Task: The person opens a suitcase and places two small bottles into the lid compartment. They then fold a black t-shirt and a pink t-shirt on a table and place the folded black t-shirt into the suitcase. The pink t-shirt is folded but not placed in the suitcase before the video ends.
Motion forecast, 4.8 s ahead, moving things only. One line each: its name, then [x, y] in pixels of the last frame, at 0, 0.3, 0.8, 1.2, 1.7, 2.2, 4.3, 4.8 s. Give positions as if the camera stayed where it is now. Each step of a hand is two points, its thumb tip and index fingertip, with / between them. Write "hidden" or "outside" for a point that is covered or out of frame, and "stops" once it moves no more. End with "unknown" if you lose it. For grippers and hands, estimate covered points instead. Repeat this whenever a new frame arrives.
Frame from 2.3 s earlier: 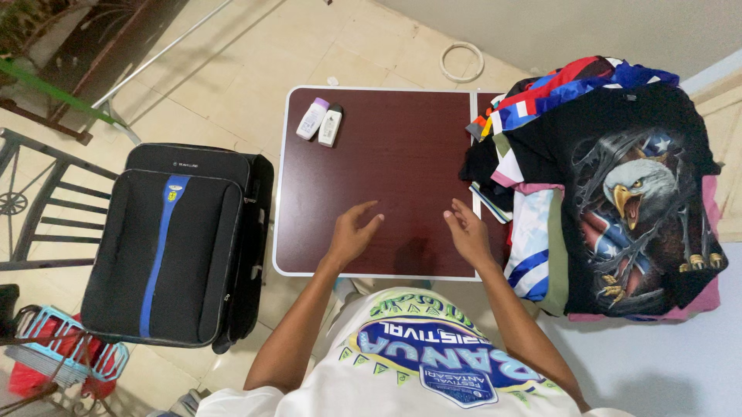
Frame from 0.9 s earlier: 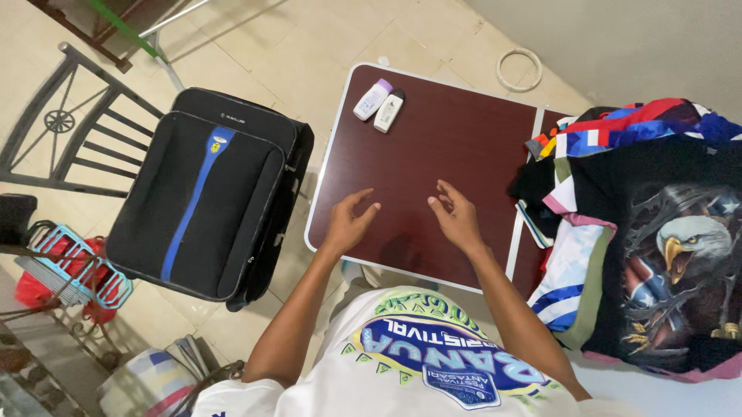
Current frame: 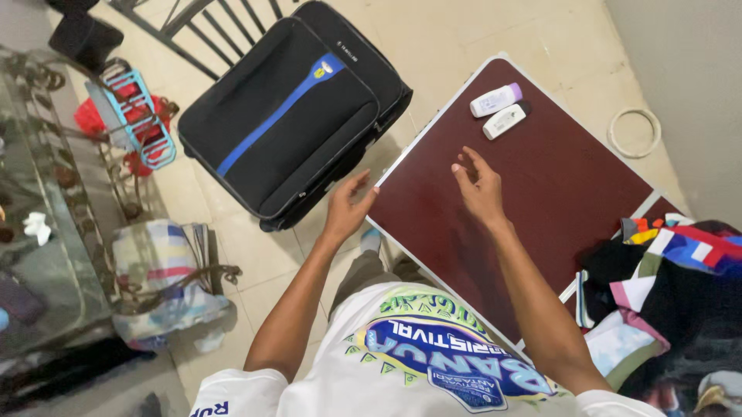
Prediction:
black suitcase with blue stripe: [294, 116] [294, 116] [294, 116] [305, 128] [307, 140] [303, 139] [290, 155] [285, 125]
left hand: [376, 191]/[367, 171] [334, 187]/[323, 173] [289, 172]/[274, 164] [297, 185]/[284, 185] [284, 183]/[270, 180] [262, 187]/[237, 188] [90, 87]/[78, 91] unknown
right hand: [457, 168]/[465, 148] [423, 142]/[427, 126] [356, 101]/[363, 91] [354, 122]/[362, 111] [360, 128]/[369, 117] [359, 122]/[388, 101] unknown

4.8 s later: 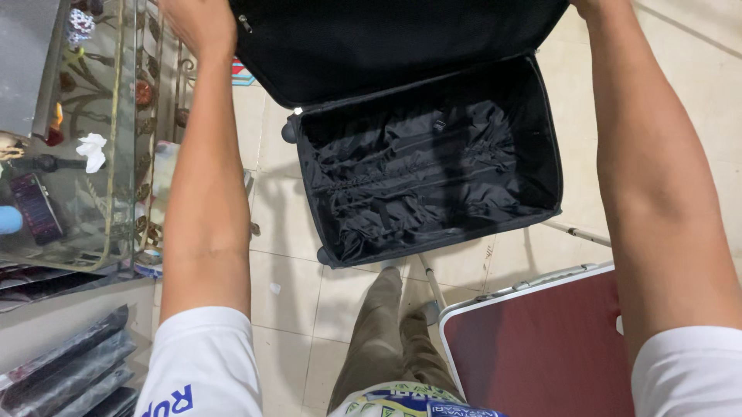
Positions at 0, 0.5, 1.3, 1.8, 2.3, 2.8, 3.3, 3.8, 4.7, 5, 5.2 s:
black suitcase with blue stripe: [387, 182] [365, 233] stops
white bottle with purple cap: [736, 262] [736, 262] [736, 262] [736, 262] outside outside [712, 266] [624, 334] [400, 296] [353, 266] [313, 247]

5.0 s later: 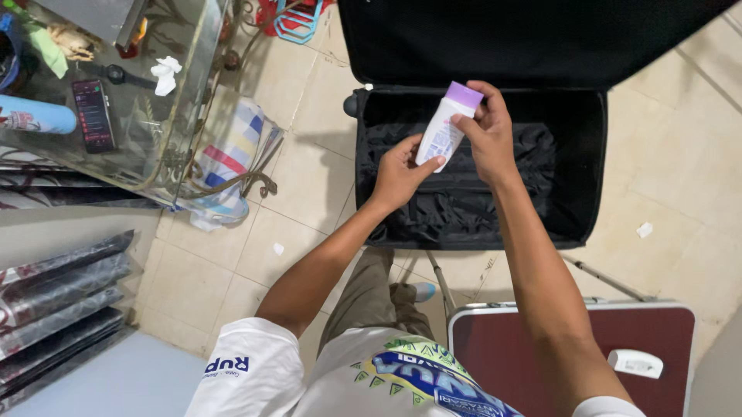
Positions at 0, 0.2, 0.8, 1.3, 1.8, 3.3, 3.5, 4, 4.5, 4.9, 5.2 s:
white bottle with purple cap: [448, 125] [426, 96] [358, 47] [333, 34] [342, 32] [366, 59] [372, 73] [395, 74] [425, 49] [436, 27] outside
left hand: [442, 158]/[435, 134] [422, 114]/[417, 93] [352, 55]/[346, 41] [327, 34]/[321, 20] [333, 36]/[330, 21] [361, 63]/[356, 47] [366, 77]/[362, 61] [389, 84]/[387, 68] [377, 22]/outside [378, 22]/outside [377, 19]/[372, 9]
right hand: [455, 118]/[468, 84] [426, 83]/[439, 46] [395, 3]/outside outside/[363, 4] outside/[358, 4] [484, 6]/[489, 11] [425, 35]/[442, 12] [392, 58]/[398, 33] [430, 39]/[443, 21] [442, 18]/[455, 0] outside

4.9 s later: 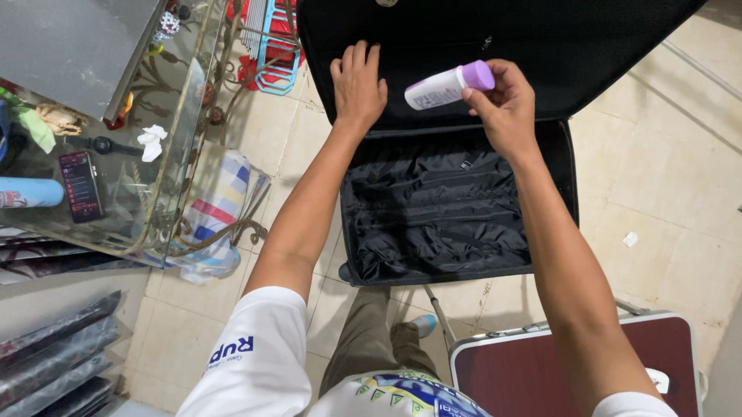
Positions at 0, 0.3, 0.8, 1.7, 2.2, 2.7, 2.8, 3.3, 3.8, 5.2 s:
white bottle with purple cap: [449, 86] [435, 57] [401, 72] [382, 94] stops
white bottle with black cap: [659, 380] [659, 380] [659, 380] [659, 380] [659, 380] [659, 380] [659, 380] outside outside [474, 251]
left hand: [383, 82]/[375, 44] [382, 80]/[376, 71] [386, 89]/[379, 74] [378, 134]/[363, 104] [465, 210]/[460, 181] [663, 229]/[668, 199] [694, 230]/[700, 202] [734, 228]/[734, 200] [696, 219]/[694, 192] [458, 213]/[457, 193]
right hand: [465, 89]/[475, 70] [445, 63]/[456, 39] [403, 64]/[399, 49] [423, 108]/[439, 78] [564, 231]/[594, 211] [734, 296]/outside outside [735, 261]/[736, 277] [716, 254]/[720, 264] [485, 226]/[482, 202]

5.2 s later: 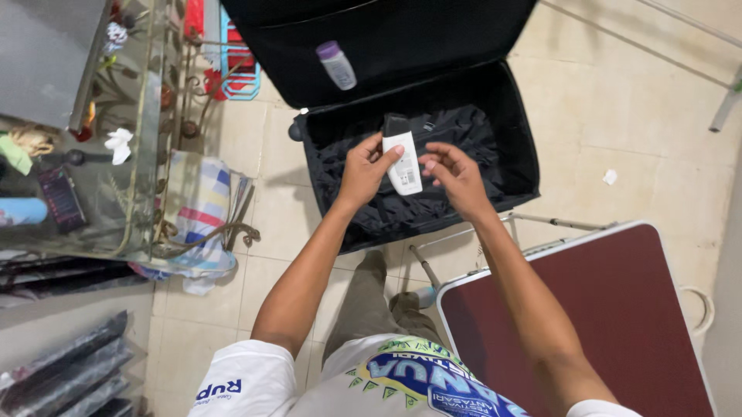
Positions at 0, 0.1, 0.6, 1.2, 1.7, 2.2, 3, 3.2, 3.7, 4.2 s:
white bottle with black cap: [401, 156] [374, 145] [321, 57] [336, 7] outside [360, 17] [352, 44] stops
left hand: [400, 150]/[401, 136] [377, 139]/[378, 124] [338, 65]/[321, 30] [345, 27]/[344, 14] [343, 41]/[344, 24] [343, 32]/[346, 30] [336, 30]/[341, 26] [335, 29]/[338, 22] [346, 21]/[346, 10] [399, 6]/[385, 7]
right hand: [429, 164]/[427, 147] [408, 148]/[407, 131] [341, 47]/[344, 22] [360, 10]/outside outside [371, 24]/[367, 4] [367, 44]/[368, 34] [365, 33]/[367, 25] [390, 14]/outside [410, 0]/outside

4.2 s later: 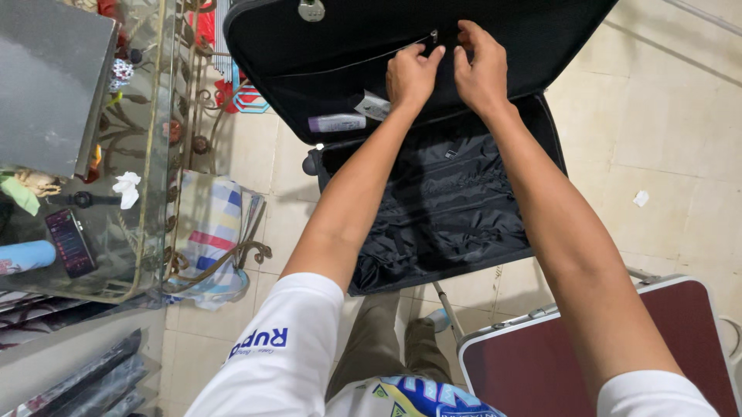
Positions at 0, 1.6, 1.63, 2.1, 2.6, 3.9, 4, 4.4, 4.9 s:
left hand: [442, 48]/[424, 45] [434, 48]/[427, 58] [431, 48]/[424, 58] [318, 52]/[314, 64] [291, 70]/[277, 65] [718, 380]/[716, 357] [727, 400]/[723, 375] outside outside

